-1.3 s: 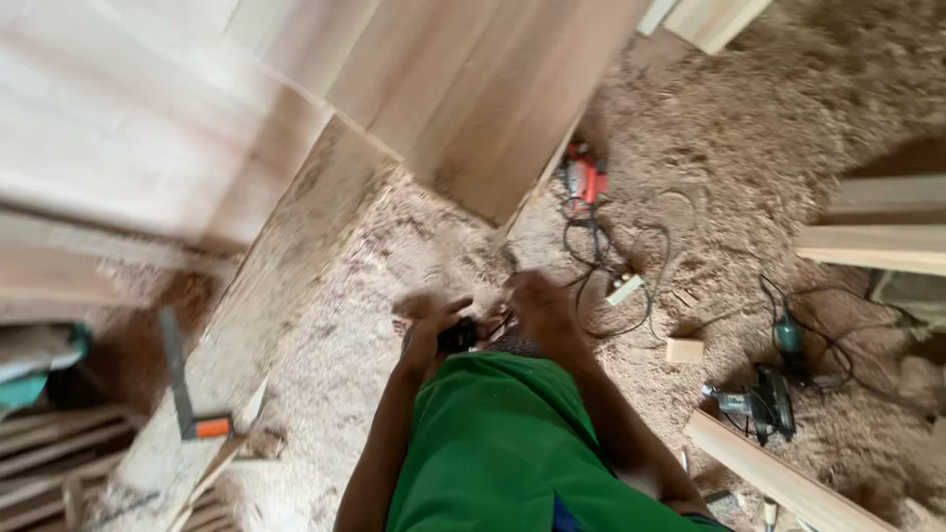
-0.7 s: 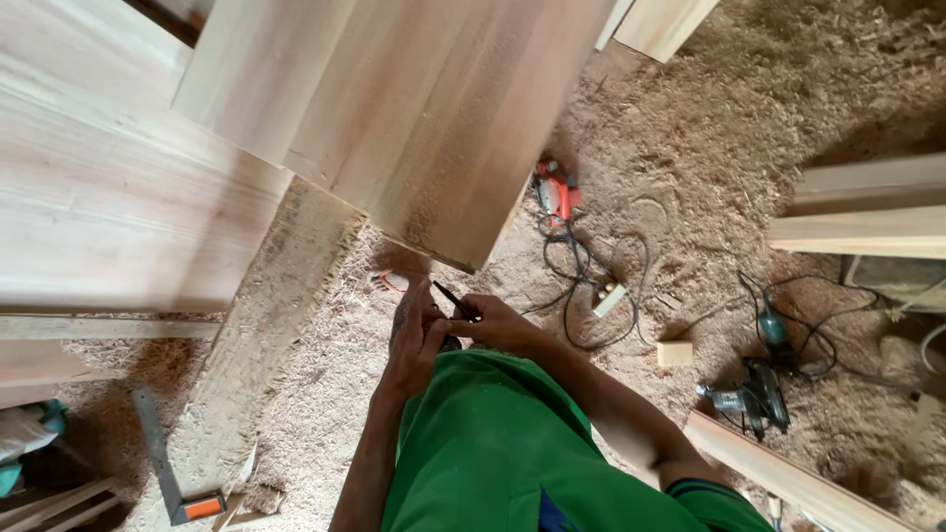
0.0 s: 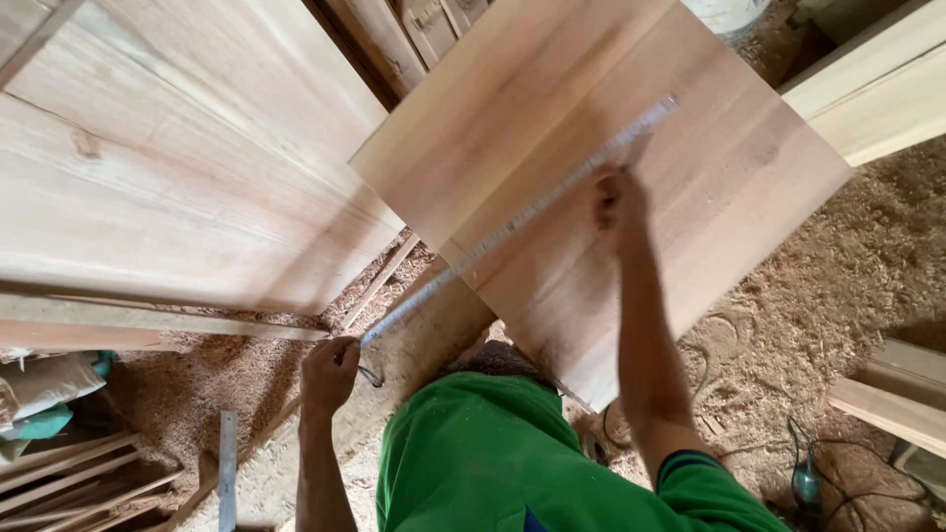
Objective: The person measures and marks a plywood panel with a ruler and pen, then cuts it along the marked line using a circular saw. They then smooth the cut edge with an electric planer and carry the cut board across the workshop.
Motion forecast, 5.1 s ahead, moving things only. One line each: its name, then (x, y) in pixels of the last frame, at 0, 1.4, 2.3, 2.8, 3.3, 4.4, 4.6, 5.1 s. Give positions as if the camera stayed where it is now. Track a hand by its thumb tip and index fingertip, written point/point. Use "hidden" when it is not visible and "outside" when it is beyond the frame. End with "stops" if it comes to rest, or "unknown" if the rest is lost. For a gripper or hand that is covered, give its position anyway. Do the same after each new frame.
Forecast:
red and black tape measure: (349, 352) (355, 191) (363, 187) (368, 184) stops
black pen: hidden (504, 192) (455, 124) (387, 101) (394, 114) (404, 101) (407, 107) (409, 108)
left hand: (354, 344)/(355, 338) (362, 185)/(362, 193) (371, 178)/(369, 191) (373, 175)/(373, 189) stops
right hand: (609, 163)/(606, 172) (504, 199)/(514, 203) (426, 133)/(429, 139) (366, 128)/(380, 138) (370, 131)/(380, 138) (383, 129)/(392, 134) (386, 134)/(395, 136) (388, 136)/(397, 139)

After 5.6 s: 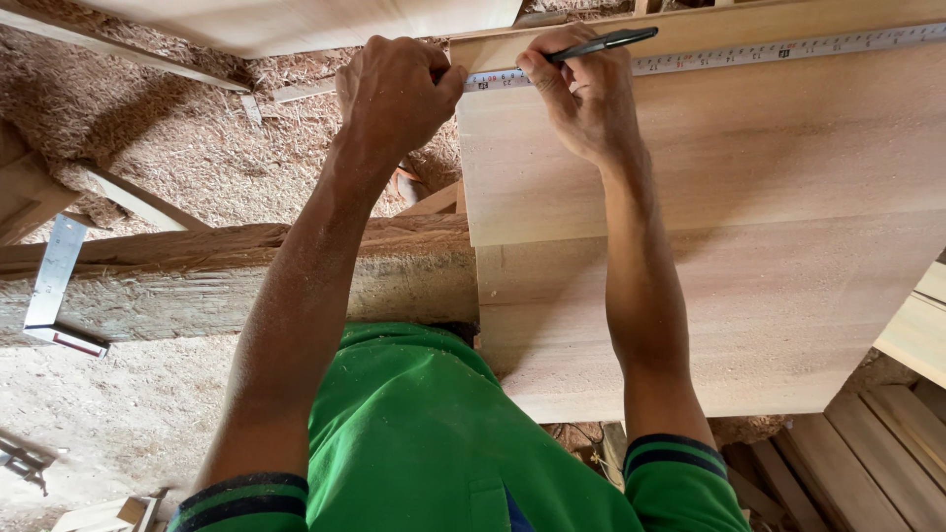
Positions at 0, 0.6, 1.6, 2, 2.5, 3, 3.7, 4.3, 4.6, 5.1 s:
red and black tape measure: (439, 77) (440, 77) (426, 64) (475, 330) (467, 434) (476, 435) (479, 435) (484, 424) stops
black pen: (590, 47) (562, 276) (558, 336) (598, 460) (623, 497) (616, 504) (586, 481) (630, 440) (614, 434) (564, 430)
left hand: (454, 69)/(445, 77) (452, 74)/(442, 91) (445, 63)/(429, 62) (497, 332)/(485, 320) (484, 437)/(473, 425) (493, 437)/(485, 426) (491, 435)/(479, 431) (495, 426)/(483, 422) (496, 427)/(482, 425) (499, 426)/(486, 418)
right hand: (522, 58)/(528, 64) (572, 218)/(576, 197) (554, 307)/(559, 289) (604, 439)/(609, 432) (632, 484)/(637, 478) (623, 490)/(627, 482) (565, 470)/(562, 460) (600, 430)/(594, 420) (583, 428)/(579, 419) (535, 437)/(535, 426)

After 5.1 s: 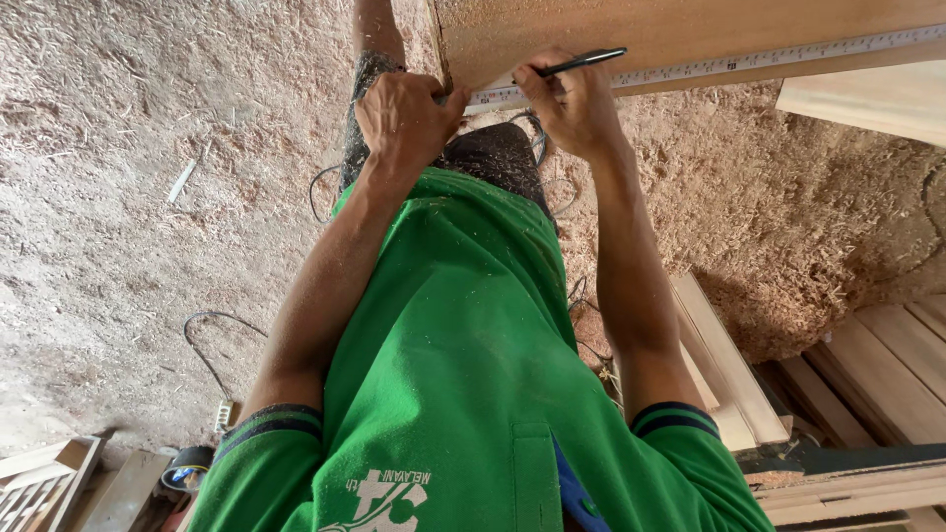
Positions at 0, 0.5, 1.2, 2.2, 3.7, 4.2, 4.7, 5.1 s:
red and black tape measure: (442, 98) (440, 103) (438, 102) (434, 102) (436, 102) (442, 105) (450, 108) (456, 114)
black pen: (571, 65) (557, 61) (557, 62) (716, 142) (673, 152) (677, 153) (684, 154) (684, 165)
left hand: (464, 93)/(445, 95) (464, 96)/(439, 101) (462, 95)/(438, 104) (451, 91)/(438, 107) (453, 93)/(441, 109) (461, 96)/(448, 107) (473, 101)/(455, 111) (474, 113)/(457, 122)
right hand: (521, 76)/(523, 80) (514, 75)/(516, 77) (512, 74)/(516, 79) (702, 100)/(685, 91) (684, 118)/(681, 91) (687, 119)/(689, 90) (696, 120)/(695, 93) (695, 132)/(699, 102)

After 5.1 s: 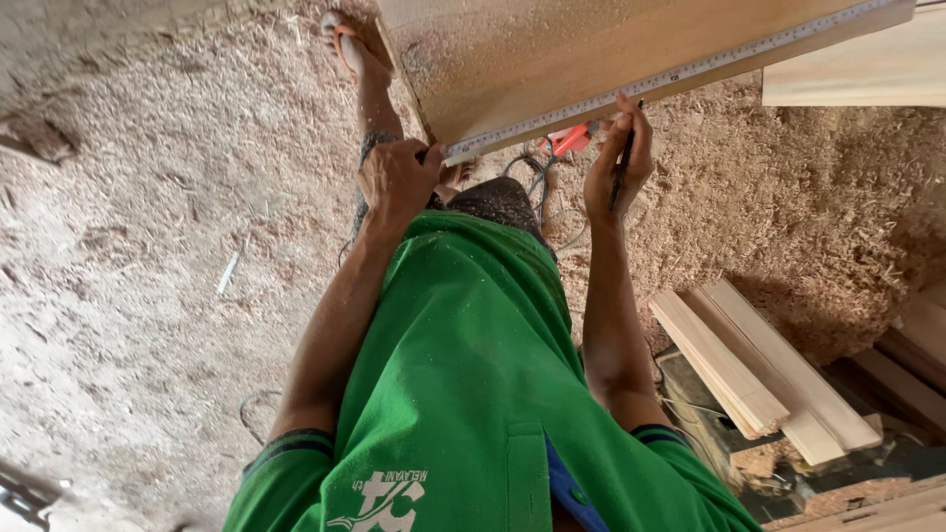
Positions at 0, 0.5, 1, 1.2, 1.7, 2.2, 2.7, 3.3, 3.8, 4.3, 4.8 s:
red and black tape measure: (423, 155) (417, 122) outside outside outside outside outside outside outside hidden hidden
black pen: (625, 155) (650, 138) (526, 32) outside outside outside outside (411, 48) (382, 159) (353, 218) (334, 258)
left hand: (436, 151)/(426, 162) (447, 115)/(429, 118) outside outside outside outside outside outside outside unknown
right hand: (625, 124)/(623, 100) (661, 93)/(668, 74) outside outside outside outside outside outside (392, 133)/(418, 118) (312, 262)/(335, 243) (260, 254)/(273, 245)

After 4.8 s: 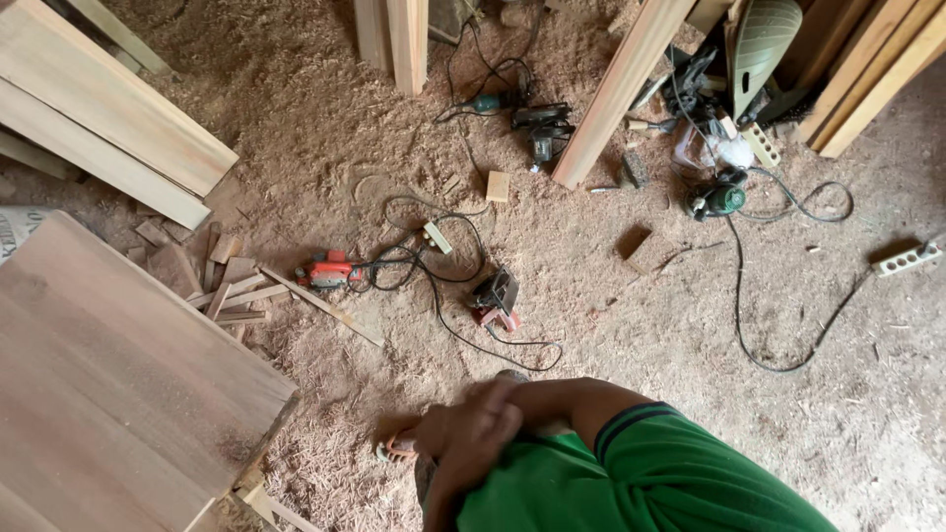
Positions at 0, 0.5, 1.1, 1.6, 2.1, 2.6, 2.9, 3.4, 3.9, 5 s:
black pen: (388, 419) (443, 409) hidden hidden hidden hidden outside outside outside outside
left hand: (495, 411)/(491, 389) (381, 419)/(371, 414) (507, 415)/(495, 382) (448, 421)/(436, 407) outside outside outside outside outside outside
right hand: (424, 468)/(420, 462) (445, 398)/(437, 383) (440, 419)/(451, 410) (495, 419)/(496, 391) outside outside outside outside outside outside

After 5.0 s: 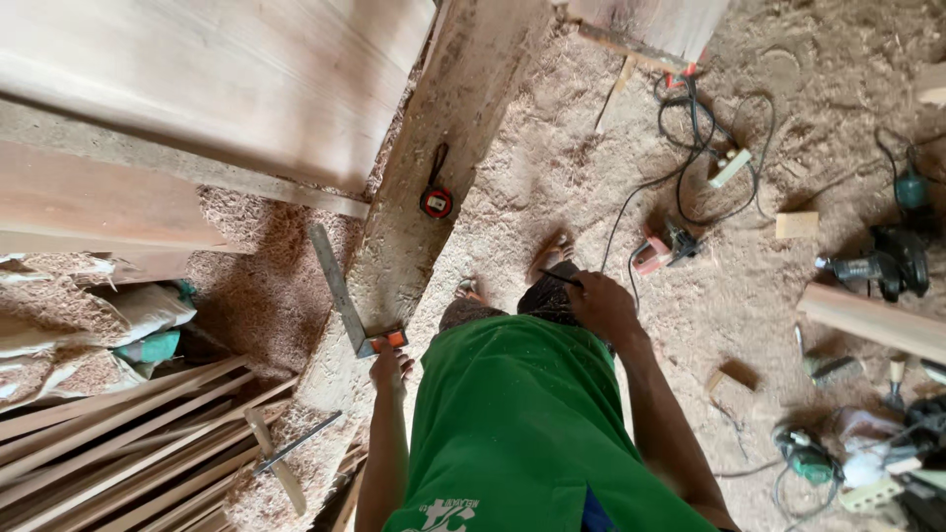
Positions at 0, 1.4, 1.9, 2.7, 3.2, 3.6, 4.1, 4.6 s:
black pen: (562, 278) (587, 161) (632, 129) outside hidden hidden hidden hidden
long wooden straightedge: (185, 166) (68, 114) (121, 99) (684, 53) (681, 33) (661, 4) outside outside
left hand: (379, 326)/(404, 344) outside (63, 38)/(65, 42) outside outside outside outside outside
right hand: (569, 289)/(575, 283) (551, 151)/(558, 150) (632, 139)/(635, 135) outside outside outside outside (931, 41)/(897, 64)

